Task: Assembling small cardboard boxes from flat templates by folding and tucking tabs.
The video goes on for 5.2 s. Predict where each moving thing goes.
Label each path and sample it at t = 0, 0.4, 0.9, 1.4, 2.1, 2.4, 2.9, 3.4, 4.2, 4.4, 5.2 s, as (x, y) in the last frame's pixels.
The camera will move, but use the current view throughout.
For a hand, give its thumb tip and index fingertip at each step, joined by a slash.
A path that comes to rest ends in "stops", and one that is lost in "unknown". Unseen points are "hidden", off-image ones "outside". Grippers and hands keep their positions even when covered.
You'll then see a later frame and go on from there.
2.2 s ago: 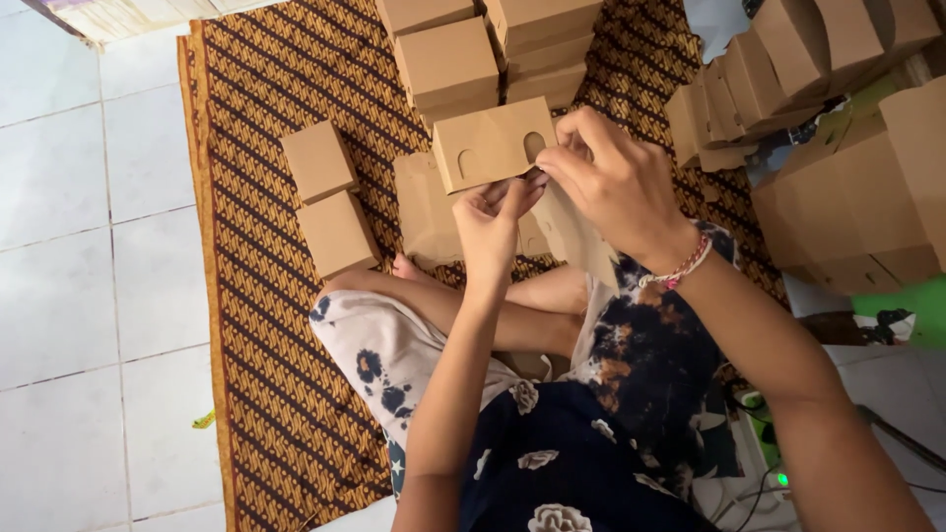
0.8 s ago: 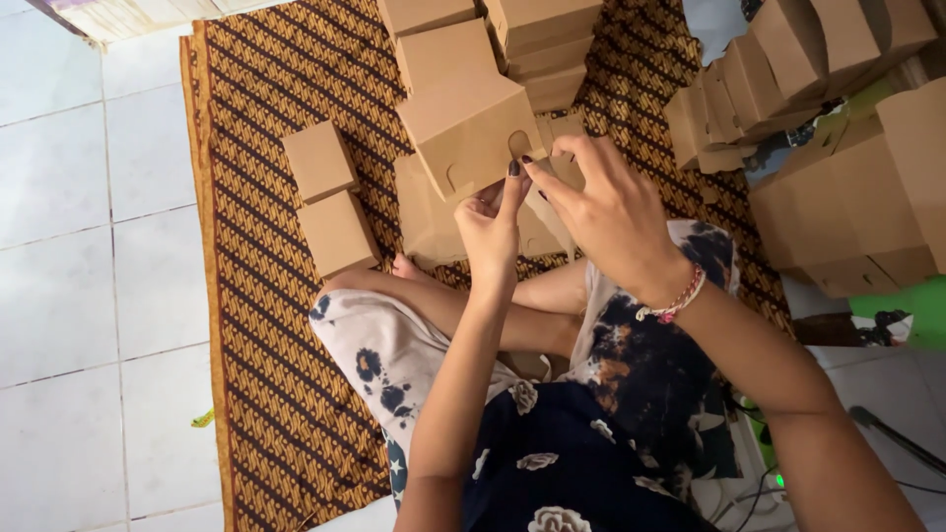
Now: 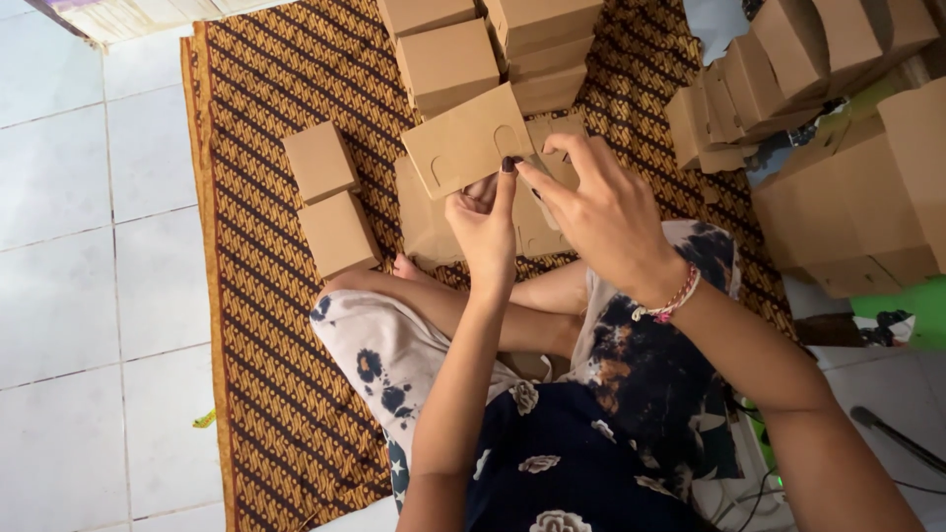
small brown cardboard box: (470, 142) (454, 150) (461, 169) (455, 180) (453, 175) (473, 168) (537, 145) (502, 209) (495, 194) (475, 206) (475, 198)
left hand: (510, 172)/(490, 166) (489, 169)/(483, 168) (486, 182)/(479, 173) (474, 190)/(477, 170) (449, 183)/(474, 185) (471, 168)/(478, 157) (575, 194)/(571, 191) (602, 184)/(616, 186) (569, 171)/(595, 165) (552, 166)/(575, 157) (543, 170)/(569, 173)
right hand: (549, 183)/(523, 167) (550, 177)/(549, 138) (562, 161)/(565, 155) (578, 162)/(571, 147) (580, 185)/(572, 176) (582, 162)/(580, 160) (567, 130)/(570, 126) (582, 126)/(596, 141) (577, 124)/(584, 118) (564, 131)/(576, 114) (566, 134)/(573, 129)

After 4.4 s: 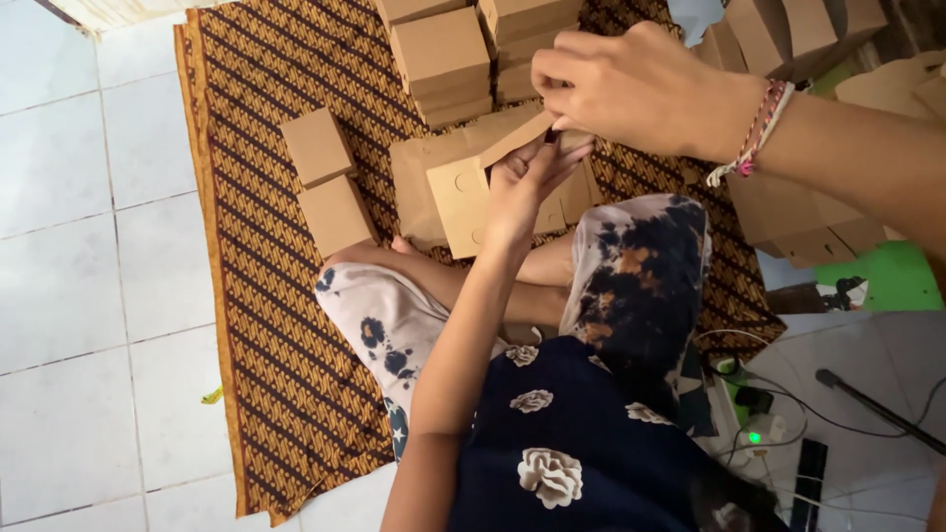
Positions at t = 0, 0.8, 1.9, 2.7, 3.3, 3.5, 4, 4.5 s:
small brown cardboard box: (476, 185) (477, 177) (470, 174) (470, 173) (466, 166) (466, 165) (466, 158) (501, 139)
left hand: (548, 146)/(570, 139) (540, 150)/(564, 154) (544, 154)/(565, 153) (540, 156)/(548, 152) (535, 153)/(547, 145) (541, 146)/(543, 150) (494, 160)/(471, 188) (441, 151)/(447, 146)
right hand: (561, 111)/(572, 96) (562, 114)/(569, 110) (576, 111)/(570, 111) (582, 113)/(570, 111) (574, 115)/(563, 117) (556, 122)/(563, 131) (630, 70)/(618, 48) (597, 134)/(608, 70)

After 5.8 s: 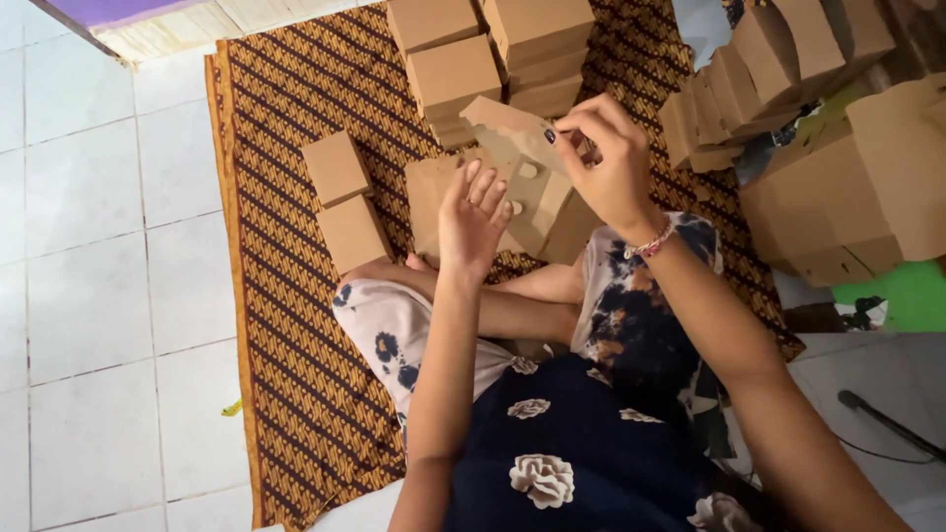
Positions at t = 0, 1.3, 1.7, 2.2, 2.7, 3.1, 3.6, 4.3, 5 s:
small brown cardboard box: (529, 174) (520, 190) (487, 168) (479, 170) (480, 170) (477, 170) (479, 171) (482, 157) (547, 167)
left hand: (460, 173)/(476, 165) (508, 172)/(503, 151) (516, 182)/(511, 153) (520, 181)/(512, 152) (523, 178)/(510, 155) (521, 173)/(510, 151) (523, 177)/(512, 149) (527, 179)/(511, 143) (421, 182)/(420, 147)
right hand: (557, 137)/(557, 128) (563, 142)/(565, 135) (549, 156)/(556, 141) (544, 158)/(548, 144) (545, 160)/(547, 145) (541, 151)/(541, 148) (546, 150)/(550, 151) (527, 160)/(521, 147) (622, 119)/(635, 73)

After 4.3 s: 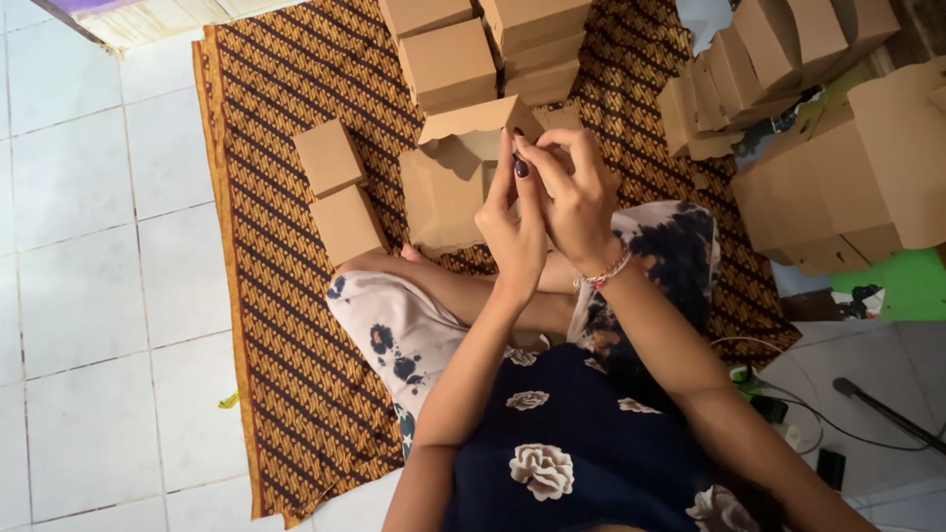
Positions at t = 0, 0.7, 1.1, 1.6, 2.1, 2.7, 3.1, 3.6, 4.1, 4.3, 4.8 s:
small brown cardboard box: (476, 148) (543, 158) (528, 134) (524, 149) (500, 162) (485, 180) (478, 176) (473, 174) (491, 177) (491, 177) (460, 164)
left hand: (522, 171)/(506, 133) (414, 175)/(413, 138) (412, 220)/(431, 176) (437, 217)/(477, 219) (412, 204)/(457, 201) (440, 192)/(470, 178) (437, 181)/(461, 165) (428, 194)/(446, 175) (389, 191)/(396, 160) (425, 183)/(411, 150) (415, 197)/(386, 154)
right hand: (522, 151)/(516, 138) (619, 108)/(633, 61) (624, 117)/(627, 73) (622, 124)/(625, 85) (609, 154)/(604, 107) (571, 180)/(546, 163) (555, 187)/(537, 170) (524, 236)/(516, 181) (549, 213)/(526, 193) (555, 203)/(524, 193) (511, 195)/(521, 177)

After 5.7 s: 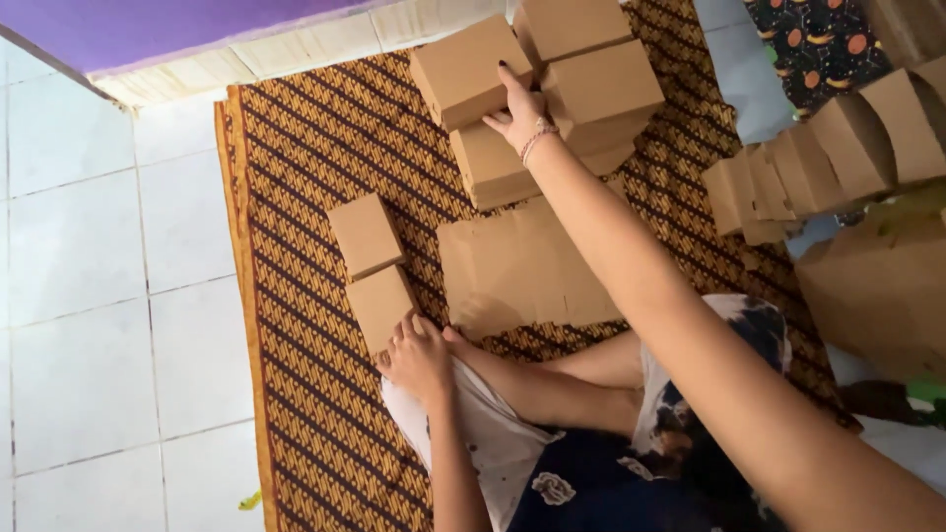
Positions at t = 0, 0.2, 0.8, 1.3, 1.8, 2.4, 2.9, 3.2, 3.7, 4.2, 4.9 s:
die-cut cardboard box template: (517, 266) (517, 266) (517, 266) (517, 266) (517, 266) (543, 257) (546, 260) (550, 260) (577, 268) (615, 331) (583, 403)
left hand: (422, 320)/(412, 316) (421, 319)/(413, 312) (423, 318)/(418, 313) (420, 316)/(419, 313) (414, 326)/(418, 321) (419, 340)/(420, 336) (422, 339)/(424, 336) (423, 338)/(425, 335) (420, 343)/(419, 338) (559, 366)/(526, 321) (564, 394)/(572, 345)
right hand: (503, 67)/(515, 78) (508, 61)/(516, 81) (504, 63)/(504, 74) (532, 161)/(565, 143) (616, 279)/(636, 274) (611, 279)/(654, 262) (632, 268)/(637, 267) (644, 264)/(637, 263) (667, 273)/(662, 255) (680, 368)/(662, 339) (699, 365)/(673, 330)

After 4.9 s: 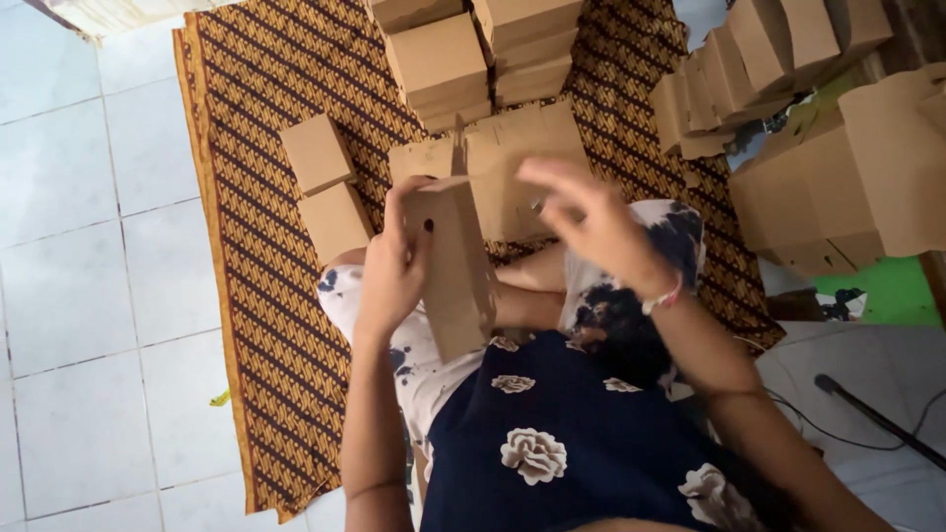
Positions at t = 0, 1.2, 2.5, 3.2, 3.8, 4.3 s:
die-cut cardboard box template: (455, 251) (477, 183) (449, 174) (439, 171) (440, 179) (440, 165)
left hand: (425, 231)/(423, 181) (437, 191)/(424, 205) (505, 205)/(495, 178) (499, 193)/(485, 169) (511, 202)/(495, 169) (526, 195)/(515, 153)
right hand: (548, 205)/(517, 169) (546, 151)/(560, 156) (529, 161)/(542, 160) (510, 159)/(525, 172) (509, 165)/(516, 172) (528, 149)/(525, 154)

